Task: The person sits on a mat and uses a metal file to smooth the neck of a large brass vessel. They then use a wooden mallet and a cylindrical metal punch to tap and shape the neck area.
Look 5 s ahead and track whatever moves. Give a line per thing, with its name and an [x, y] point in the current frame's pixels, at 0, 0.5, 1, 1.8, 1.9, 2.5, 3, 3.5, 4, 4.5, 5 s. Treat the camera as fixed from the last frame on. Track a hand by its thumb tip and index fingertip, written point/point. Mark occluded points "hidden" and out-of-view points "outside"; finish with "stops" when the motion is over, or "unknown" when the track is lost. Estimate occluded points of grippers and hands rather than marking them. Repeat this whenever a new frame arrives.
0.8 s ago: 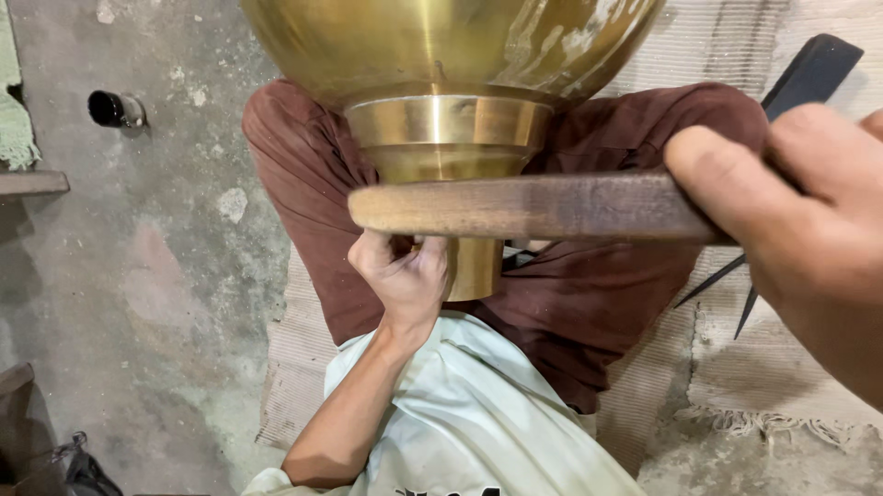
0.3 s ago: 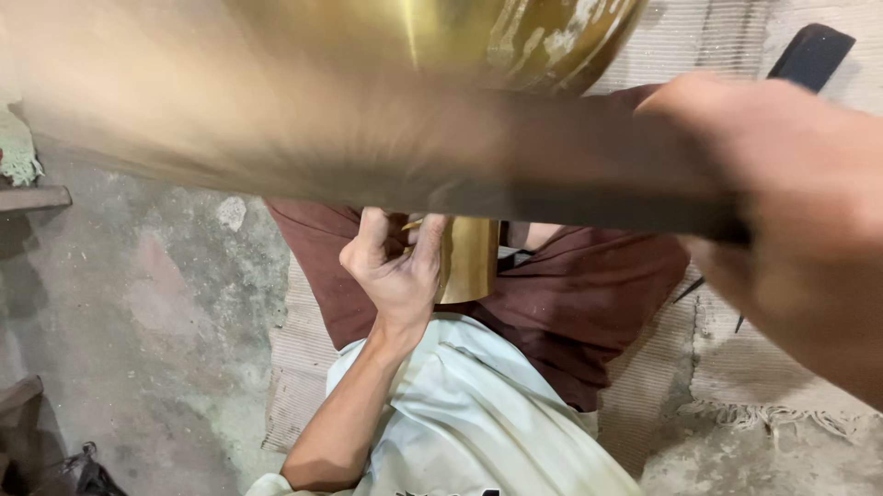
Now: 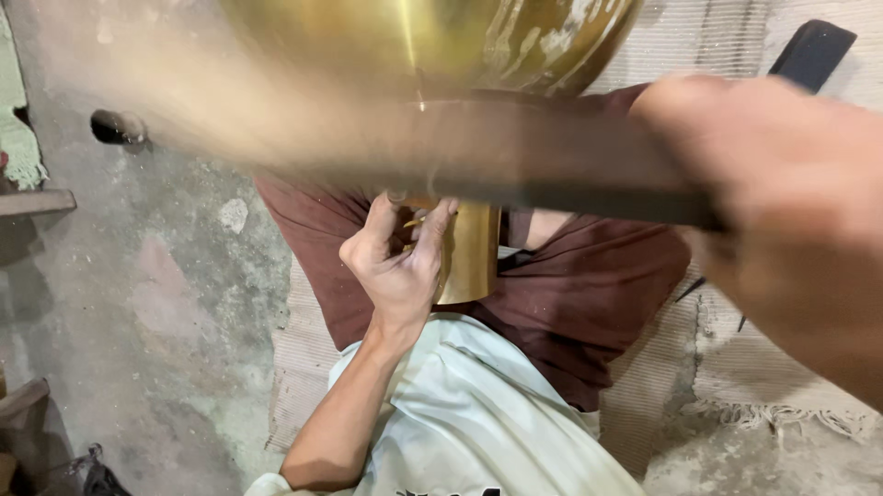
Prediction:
flat wooden mallet stick: [462, 145] [514, 102] [582, 169] [620, 148] [615, 169] [627, 183] [815, 172] [668, 177] [609, 156] [715, 112] [678, 186]
orange cylindrical metal punch: hidden [428, 193] [445, 188] [471, 179] [470, 182] [492, 189] [459, 180] [475, 185] [484, 180] [499, 180] [511, 187]
left hand: [436, 207]/[419, 214] [447, 205]/[433, 199] [461, 201]/[441, 197] [486, 203]/[470, 168] [486, 203]/[470, 171] [499, 216]/[485, 183] [475, 204]/[459, 157] [490, 210]/[472, 163] [495, 208]/[481, 166] [498, 211]/[493, 157] [506, 222]/[510, 171]
right hand: [686, 189]/[641, 114] [670, 176]/[646, 111] [691, 187]/[668, 140] [705, 214]/[689, 157] [712, 219]/[691, 171] [712, 235]/[711, 186] [732, 235]/[760, 219] [605, 272]/[618, 269] [681, 239]/[697, 216] [680, 219]/[693, 189] [697, 271]/[719, 247]

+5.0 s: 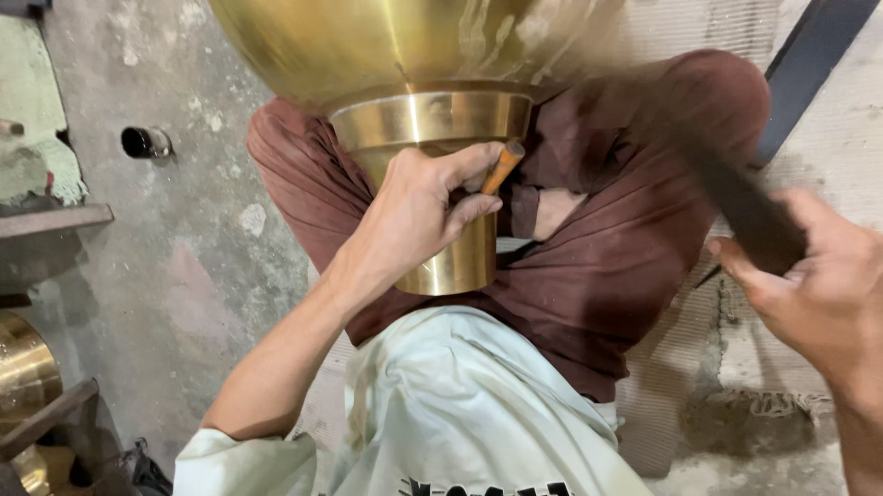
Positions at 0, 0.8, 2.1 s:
flat wooden mallet stick: [690, 158] [634, 202] [692, 204]
orange cylindrical metal punch: [502, 168] [511, 179] [531, 201]
left hand: [499, 206]/[499, 151] [503, 215]/[519, 159] [511, 233]/[530, 200]
right hand: [715, 250]/[740, 223] [701, 281]/[716, 264] [652, 288]/[676, 262]

